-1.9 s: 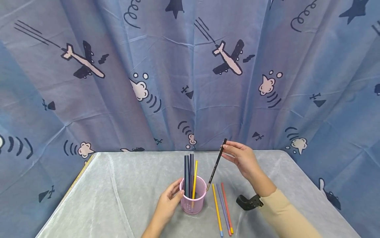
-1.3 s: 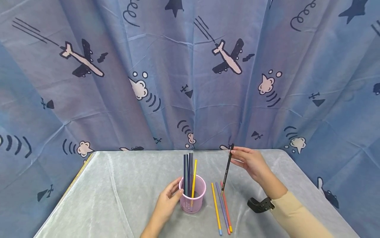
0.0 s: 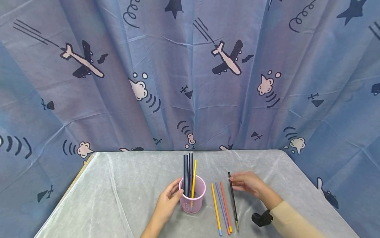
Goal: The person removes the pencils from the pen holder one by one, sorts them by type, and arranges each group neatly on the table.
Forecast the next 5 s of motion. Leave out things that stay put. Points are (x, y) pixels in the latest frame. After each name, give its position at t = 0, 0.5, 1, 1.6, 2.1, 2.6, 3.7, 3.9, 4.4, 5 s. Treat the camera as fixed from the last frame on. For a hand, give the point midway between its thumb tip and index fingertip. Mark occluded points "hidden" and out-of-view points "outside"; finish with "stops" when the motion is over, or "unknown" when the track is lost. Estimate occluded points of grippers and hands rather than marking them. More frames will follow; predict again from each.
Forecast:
black pencil: (233, 201) (234, 206) (233, 207) (231, 210) (232, 217) stops
yellow pencil with blue eraser: (194, 184) (194, 184) (194, 184) (194, 184) (194, 184) (194, 184) (194, 184) (194, 183) (196, 182) (204, 178)
right hand: (235, 179) (234, 184) (234, 186) (235, 188) (233, 178) (222, 172) (202, 162) (201, 163) (204, 162) (213, 157)

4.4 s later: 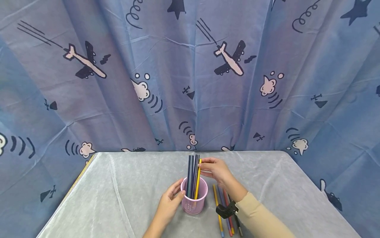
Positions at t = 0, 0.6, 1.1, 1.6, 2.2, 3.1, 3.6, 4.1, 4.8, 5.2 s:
yellow pencil with blue eraser: (198, 182) (206, 179) (211, 169) (227, 172) (242, 185) (243, 202) (241, 207) stops
right hand: (206, 163) (215, 158) (223, 146) (236, 147) (248, 161) (243, 177) (239, 183) (237, 185) (237, 187) (239, 184)

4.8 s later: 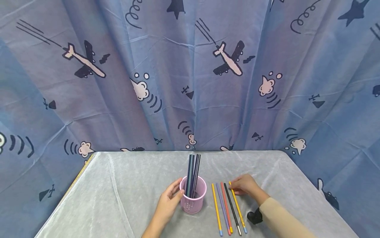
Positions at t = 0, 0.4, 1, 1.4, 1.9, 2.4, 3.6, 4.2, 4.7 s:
right hand: (236, 186) (237, 183) (226, 176) (219, 175) (213, 178) (210, 182) stops

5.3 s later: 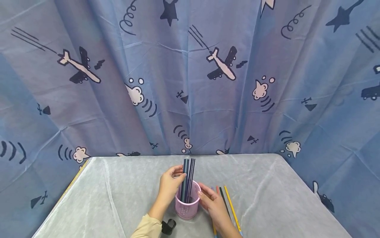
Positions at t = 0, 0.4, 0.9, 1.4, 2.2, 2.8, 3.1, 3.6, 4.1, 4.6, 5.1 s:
dark blue pencil: (183, 183) (182, 183) (180, 177) (179, 173) (172, 170) (164, 172) (160, 174) (162, 188) (160, 196) (162, 203) (160, 207)
left hand: (191, 170) (190, 169) (186, 163) (183, 158) (174, 154) (167, 156) (163, 157) (168, 168) (170, 176) (171, 185) (170, 190)

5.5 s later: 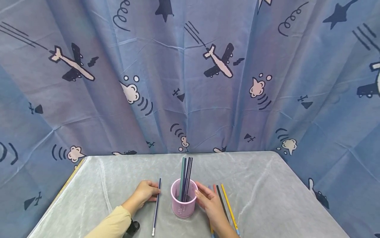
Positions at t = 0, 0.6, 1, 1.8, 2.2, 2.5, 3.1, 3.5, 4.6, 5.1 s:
left hand: (167, 189) (167, 191) (166, 192) (166, 178) (171, 173) (175, 173) (183, 170) (185, 170) (189, 168) (189, 169)

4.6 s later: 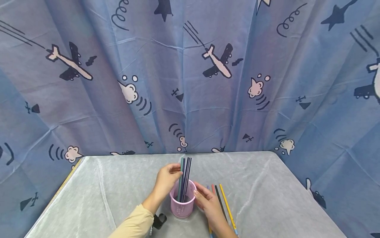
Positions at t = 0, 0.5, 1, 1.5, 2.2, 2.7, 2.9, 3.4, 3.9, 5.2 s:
teal pencil: (180, 182) (180, 182) (176, 180) (177, 176) (174, 172) (169, 170) (164, 169) (155, 171) (153, 178) (151, 196)
left hand: (188, 169) (187, 169) (184, 166) (184, 161) (179, 156) (172, 153) (167, 152) (161, 154) (160, 159) (162, 177)

